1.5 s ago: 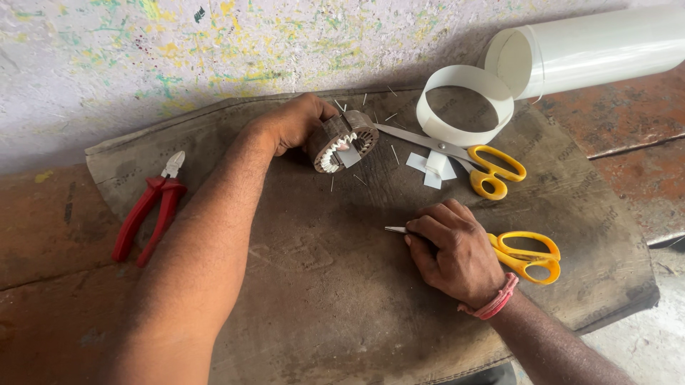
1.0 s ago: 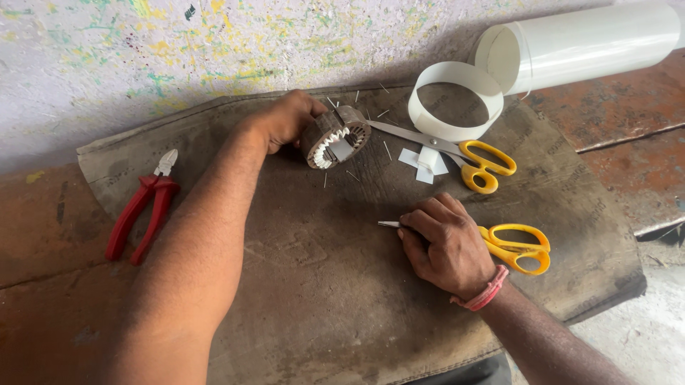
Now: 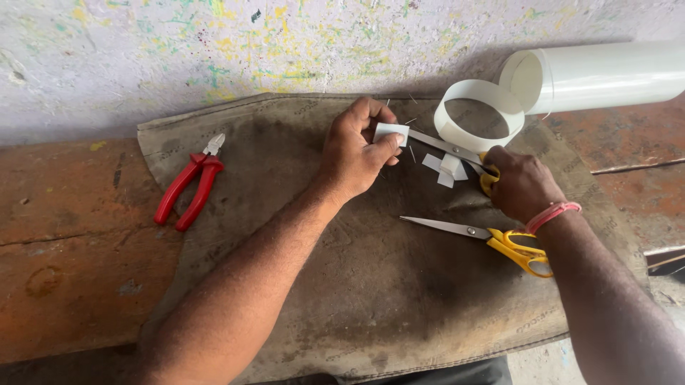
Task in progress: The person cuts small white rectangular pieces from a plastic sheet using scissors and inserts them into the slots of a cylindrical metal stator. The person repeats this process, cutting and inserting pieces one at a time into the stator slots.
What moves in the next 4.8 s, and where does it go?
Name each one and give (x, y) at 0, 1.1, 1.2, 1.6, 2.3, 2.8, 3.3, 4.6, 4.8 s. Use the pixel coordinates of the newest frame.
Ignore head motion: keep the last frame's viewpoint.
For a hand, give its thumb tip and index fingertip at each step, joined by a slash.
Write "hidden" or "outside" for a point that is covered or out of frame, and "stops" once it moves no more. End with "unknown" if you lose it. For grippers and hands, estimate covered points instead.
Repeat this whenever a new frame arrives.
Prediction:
small white plastic piece: (392, 134) (356, 103) (356, 103) (354, 101) (352, 101) (351, 100) (343, 102) (413, 213) (412, 214)
large yellow-handled scissors: (461, 153) (402, 186) (402, 186) (400, 185) (398, 186) (398, 186) (435, 164) (467, 160) (467, 160)
yellow-handled scissors: (482, 233) (482, 233) (482, 233) (482, 233) (482, 233) (482, 233) (482, 233) (512, 229) (512, 229)
left hand: (398, 136)/(391, 124) (362, 102)/(352, 98) (362, 102)/(351, 97) (361, 101)/(350, 98) (359, 101)/(349, 98) (359, 99)/(348, 97) (359, 104)/(344, 116) (407, 201)/(419, 165) (412, 202)/(417, 171)
right hand: (496, 183)/(488, 161) (427, 240)/(408, 192) (423, 241)/(407, 193) (419, 239)/(405, 191) (416, 240)/(404, 193) (415, 238)/(404, 193) (447, 208)/(442, 177) (422, 209)/(415, 190) (415, 208)/(407, 191)

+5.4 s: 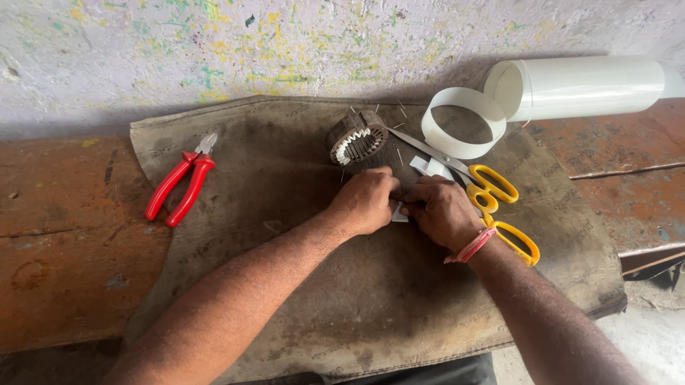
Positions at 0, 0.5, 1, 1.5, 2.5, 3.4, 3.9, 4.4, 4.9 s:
small white plastic piece: (399, 214) (399, 215) (398, 216) (399, 212) (403, 204) (408, 204) (410, 203) (408, 199) (409, 197)
yellow-handled scissors: (492, 226) (497, 229) (507, 230) (509, 229) (503, 233) (501, 230) (504, 240) (489, 241) (489, 240)
left hand: (387, 204)/(388, 199) (387, 207)/(394, 203) (385, 207)/(389, 208) (382, 212)/(385, 211) (409, 215)/(392, 197) (390, 218)/(385, 215) (389, 218)/(384, 215) (401, 227)/(390, 202) (381, 204)/(412, 173)
right hand: (405, 211)/(404, 200) (405, 213)/(401, 206) (408, 216)/(404, 209) (427, 214)/(412, 206) (430, 211)/(434, 210) (416, 203)/(431, 211) (423, 203)/(436, 209) (423, 219)/(418, 199) (430, 221)/(415, 199)

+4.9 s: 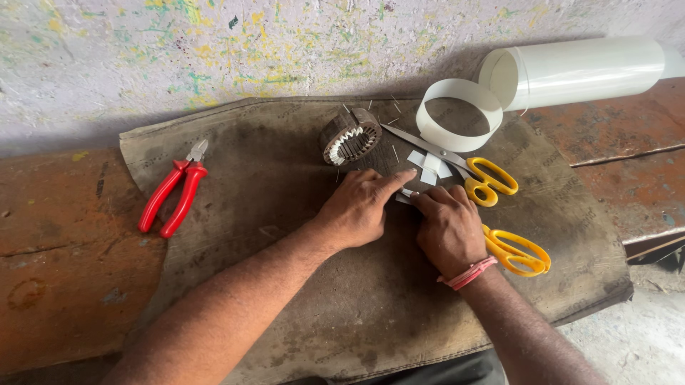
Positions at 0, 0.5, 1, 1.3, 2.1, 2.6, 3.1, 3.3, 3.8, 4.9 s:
small white plastic piece: (405, 196) (406, 198) (406, 197) (403, 192) (381, 193) (383, 194) (380, 195) (379, 195) (386, 186) (387, 183)
yellow-handled scissors: (489, 236) (494, 236) (498, 241) (496, 237) (486, 222) (467, 213) (472, 225) (469, 220) (473, 212) (473, 212)
left hand: (377, 204)/(407, 171) (379, 208)/(402, 174) (379, 203)/(401, 181) (393, 192)/(405, 165) (364, 191)/(373, 176) (357, 203)/(364, 201) (356, 199)/(365, 194) (362, 195)/(365, 189) (377, 195)/(369, 193) (375, 180)/(378, 175)
right hand: (428, 219)/(411, 197) (429, 230)/(411, 204) (434, 236)/(415, 209) (433, 230)/(415, 215) (428, 218)/(404, 197) (410, 215)/(385, 198) (411, 225)/(385, 209) (413, 227)/(392, 210) (412, 200)/(409, 187) (395, 186)/(394, 181)

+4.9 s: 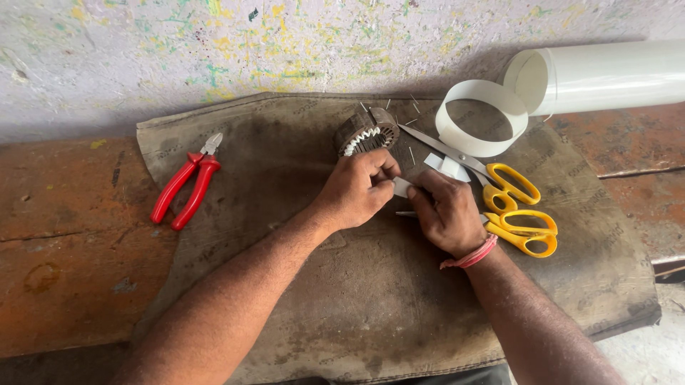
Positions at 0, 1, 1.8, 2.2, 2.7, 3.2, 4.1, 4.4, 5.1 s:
cylindrical metal stator: (367, 132) (367, 132) (367, 132) (367, 132) (367, 132) (351, 141) (355, 135) (357, 138) (362, 135)
small white plastic piece: (402, 187) (399, 189) (406, 191) (396, 190) (403, 190) (389, 176) (366, 153) (366, 155) (364, 158)
left hand: (390, 182)/(393, 178) (384, 185)/(386, 184) (394, 187)/(392, 187) (388, 187)/(387, 187) (374, 109)/(353, 83) (354, 109)/(346, 113) (336, 92)/(337, 113) (342, 96)/(342, 120) (354, 102)/(351, 123)
right hand: (411, 190)/(409, 185) (398, 204)/(407, 177) (409, 201)/(411, 185) (399, 202)/(401, 184) (401, 199)/(406, 185) (385, 183)/(391, 168) (368, 157)/(373, 155) (366, 156)/(371, 157) (365, 161)/(367, 159)

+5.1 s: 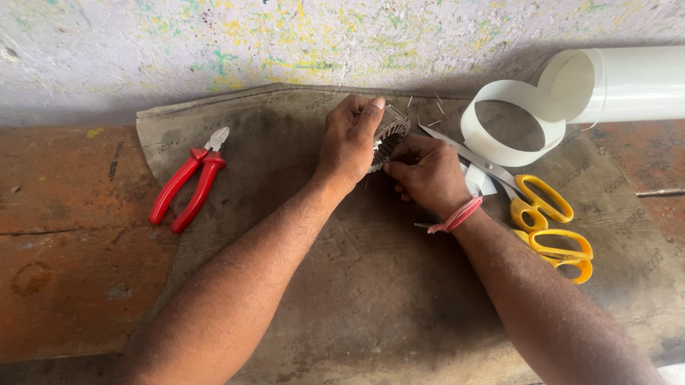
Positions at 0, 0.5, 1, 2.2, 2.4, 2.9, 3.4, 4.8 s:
left hand: (380, 102)/(375, 125) (383, 103)/(379, 123) (383, 103)/(378, 125) (384, 103)/(374, 129) (385, 103)/(375, 129) (386, 106)/(382, 126) (361, 102)/(361, 107) (349, 145)/(362, 138)
right hand: (387, 166)/(390, 164) (390, 173)/(392, 161) (389, 171)/(402, 163) (393, 167)/(397, 162) (393, 169)/(395, 160) (393, 164)/(408, 155) (410, 151)/(422, 134) (398, 159)/(406, 138)

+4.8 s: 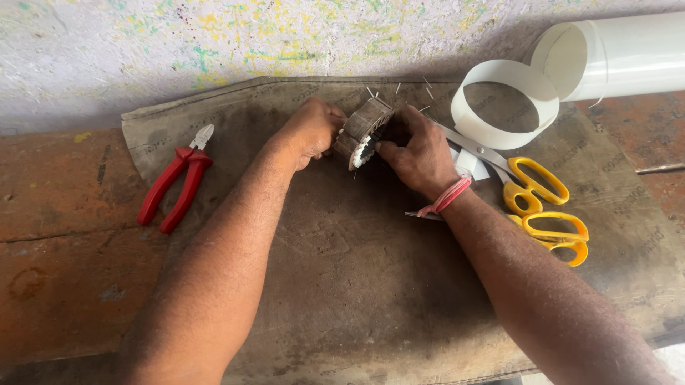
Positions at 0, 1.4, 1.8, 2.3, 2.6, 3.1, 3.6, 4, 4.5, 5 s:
left hand: (334, 136)/(347, 128) (341, 134)/(351, 130) (347, 134)/(356, 130) (341, 134)/(356, 126) (337, 136)/(359, 125) (328, 140)/(347, 121) (322, 141)/(349, 124) (333, 110)/(367, 91) (352, 140)/(381, 106) (386, 125)/(351, 104)
right hand: (381, 147)/(389, 125) (381, 156)/(374, 148) (379, 160)/(376, 153) (379, 158)/(379, 153) (389, 153)/(390, 146) (385, 158)/(400, 110) (382, 159)/(394, 117) (414, 131)/(411, 109) (411, 132)/(413, 114) (423, 150)/(431, 135)

